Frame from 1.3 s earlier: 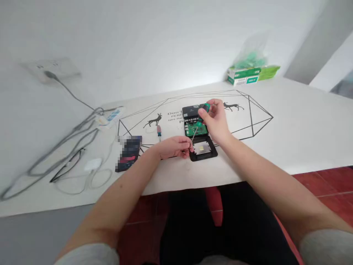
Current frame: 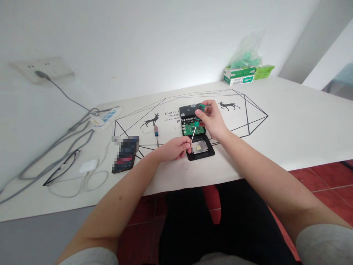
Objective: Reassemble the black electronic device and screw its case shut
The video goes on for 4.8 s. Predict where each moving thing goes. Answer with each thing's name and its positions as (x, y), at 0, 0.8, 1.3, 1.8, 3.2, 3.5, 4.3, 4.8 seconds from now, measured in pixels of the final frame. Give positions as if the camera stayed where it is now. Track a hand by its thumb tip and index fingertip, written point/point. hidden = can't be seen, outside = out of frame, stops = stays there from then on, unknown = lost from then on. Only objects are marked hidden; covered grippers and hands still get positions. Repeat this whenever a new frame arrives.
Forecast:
green and black screwdriver: (197, 120) (198, 121) (204, 120) (204, 122) (206, 125) (207, 125) (205, 126) (209, 124)
left hand: (190, 147)/(189, 150) (200, 144)/(199, 148) (206, 143)/(201, 146) (206, 144)/(205, 146) (162, 127)/(148, 122) (161, 128)/(148, 125) (199, 157)/(191, 131) (199, 157)/(192, 132)
right hand: (195, 110)/(202, 106) (196, 123)/(195, 110) (200, 122)/(199, 110) (202, 123)/(202, 110) (210, 113)/(209, 110) (210, 112)/(210, 109) (207, 111)/(204, 111) (206, 115)/(212, 109)

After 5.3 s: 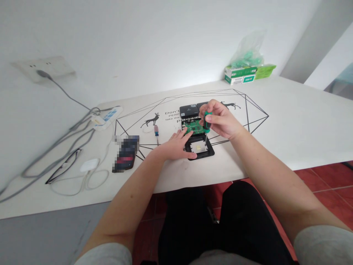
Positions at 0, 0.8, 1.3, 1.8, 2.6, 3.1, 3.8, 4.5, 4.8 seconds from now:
green and black screwdriver: (207, 127) (209, 126) (206, 127) (204, 127) (204, 118) (214, 120) hidden hidden hidden
black device cover with metal plate and label: (200, 148) (200, 148) (200, 148) (199, 148) (200, 147) (187, 126) (179, 119) (193, 131) (194, 134)
black device case with green circuit board: (195, 128) (195, 128) (195, 128) (195, 128) (195, 128) (195, 128) (195, 136) stops
left hand: (198, 157)/(192, 132) (198, 157)/(192, 132) (198, 157)/(191, 131) (198, 158)/(197, 136) (202, 152)/(197, 149) (188, 122)/(187, 126) (178, 117)/(172, 116) (178, 134)/(176, 128) (182, 133)/(179, 126)
right hand: (205, 119)/(212, 112) (205, 119)/(212, 111) (207, 116)/(210, 111) (207, 115)/(204, 114) (201, 114)/(203, 103) (214, 125)/(211, 118) (195, 123)/(202, 130) (200, 144)/(187, 127) (200, 146)/(188, 131)

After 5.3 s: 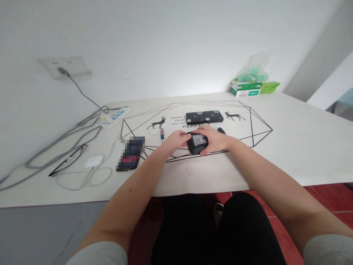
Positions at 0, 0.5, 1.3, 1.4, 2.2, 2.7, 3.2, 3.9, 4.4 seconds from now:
black device cover with metal plate and label: (198, 141) (195, 138) (197, 136) (195, 134) (202, 132) (200, 135) (199, 137) stops
black device case with green circuit board: (198, 146) (196, 143) (197, 141) (196, 140) (203, 137) (201, 140) (200, 142) stops
left hand: (193, 137)/(188, 135) (196, 135)/(192, 132) (194, 133)/(195, 133) (192, 132)/(194, 132) (176, 129)/(179, 130) (179, 132)/(182, 135) (188, 133)/(190, 135) (184, 133)/(190, 132) (183, 132)/(185, 134)
right hand: (202, 155)/(192, 133) (197, 128)/(196, 128) (199, 127)/(200, 133) (197, 132)/(199, 135) (206, 129)/(206, 131) (202, 131)/(204, 134) (200, 135)/(203, 137) (200, 135)/(203, 137) (202, 135)/(209, 142)

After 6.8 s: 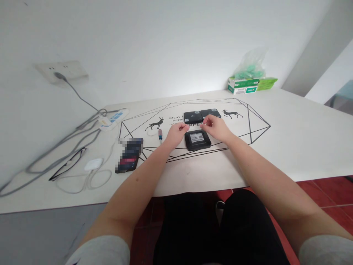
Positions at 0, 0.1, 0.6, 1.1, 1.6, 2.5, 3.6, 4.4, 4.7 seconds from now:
green and black screwdriver: hidden hidden hidden hidden hidden (205, 116) (192, 119) stops
left hand: (188, 127)/(188, 130) (192, 126)/(192, 129) (192, 129)/(191, 131) (193, 152)/(190, 133) (194, 152)/(190, 132) (198, 153)/(189, 131) stops
right hand: (201, 126)/(203, 125) (197, 128)/(198, 127) (202, 130)/(201, 131) (207, 134)/(205, 136) (207, 133)/(204, 136) (204, 114)/(209, 100) (193, 108)/(189, 106) (193, 107)/(191, 107) (187, 109)/(190, 107)

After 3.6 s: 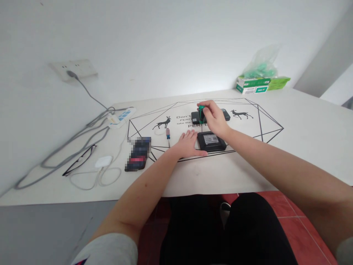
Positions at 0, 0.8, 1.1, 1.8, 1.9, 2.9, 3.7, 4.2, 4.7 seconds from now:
right hand: (204, 108)/(199, 106) (204, 106)/(202, 107) (197, 109)/(200, 107) (194, 114)/(197, 109) (194, 113)/(198, 108) (200, 110)/(199, 106) stops

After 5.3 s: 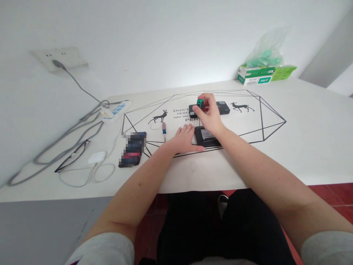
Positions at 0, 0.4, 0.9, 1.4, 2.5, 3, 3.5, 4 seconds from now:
left hand: (206, 150)/(194, 126) (206, 149)/(194, 127) (206, 150)/(194, 127) (205, 149)/(197, 125) (201, 143)/(193, 122) stops
right hand: (195, 106)/(197, 98) (198, 103)/(197, 98) (195, 105)/(194, 100) (198, 106)/(199, 94) (194, 111)/(195, 101) (192, 113)/(194, 104) (194, 108)/(197, 105) (196, 108)/(195, 106)

